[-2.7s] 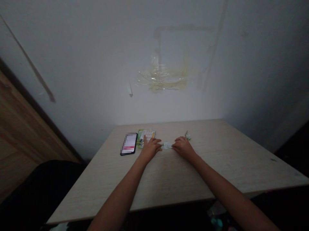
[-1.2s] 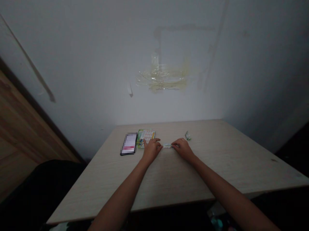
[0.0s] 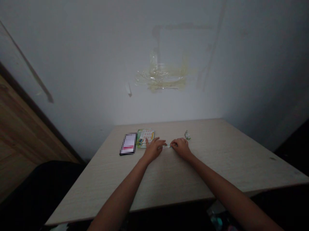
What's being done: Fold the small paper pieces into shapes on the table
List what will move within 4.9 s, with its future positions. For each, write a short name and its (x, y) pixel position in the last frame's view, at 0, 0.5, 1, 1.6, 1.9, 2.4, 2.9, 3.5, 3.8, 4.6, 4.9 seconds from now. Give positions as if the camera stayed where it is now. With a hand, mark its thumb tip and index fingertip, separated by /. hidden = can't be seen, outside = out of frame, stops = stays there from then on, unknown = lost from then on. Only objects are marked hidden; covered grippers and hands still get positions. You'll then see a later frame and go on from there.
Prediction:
right hand: (172, 145)/(171, 145) (175, 143)/(173, 141) (172, 146)/(170, 145) (171, 147)/(169, 146) (172, 145)/(169, 144) (173, 144)/(171, 142) (172, 144)/(171, 144) (171, 147)/(169, 148) (171, 149)/(168, 150) (171, 153)/(168, 155) (172, 148)/(170, 148)

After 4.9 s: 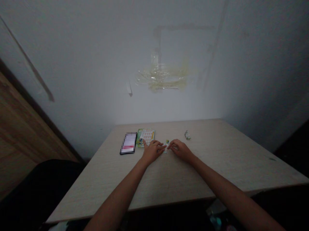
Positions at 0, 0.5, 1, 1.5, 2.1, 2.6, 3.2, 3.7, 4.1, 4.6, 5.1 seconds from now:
right hand: (172, 148)/(169, 148) (171, 149)/(169, 148) (172, 144)/(170, 144) (172, 143)/(170, 141) (172, 145)/(169, 143) (172, 146)/(168, 146) (172, 151)/(168, 151) (172, 153)/(168, 154) (172, 150)/(168, 151) (172, 148)/(169, 148) (172, 143)/(169, 143)

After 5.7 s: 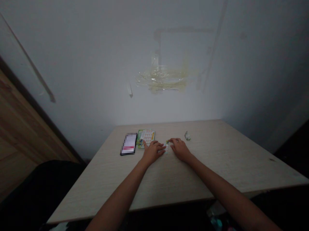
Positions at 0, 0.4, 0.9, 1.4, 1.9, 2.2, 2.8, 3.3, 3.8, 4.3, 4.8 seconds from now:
right hand: (171, 145)/(169, 141) (172, 146)/(169, 144) (172, 148)/(168, 148) (173, 152)/(169, 153) (173, 148)/(170, 150) (170, 149)/(168, 145) (170, 148)/(168, 145) (170, 146)/(169, 146) stops

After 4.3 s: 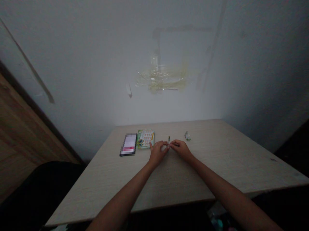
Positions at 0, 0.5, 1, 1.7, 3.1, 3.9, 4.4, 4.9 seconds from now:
left hand: (168, 148)/(169, 145) (168, 148)/(168, 145) (168, 147)/(168, 145) (166, 147)/(166, 145) (163, 150)/(164, 147) (167, 150)/(165, 150) (168, 152)/(165, 149) (169, 151)/(168, 152)

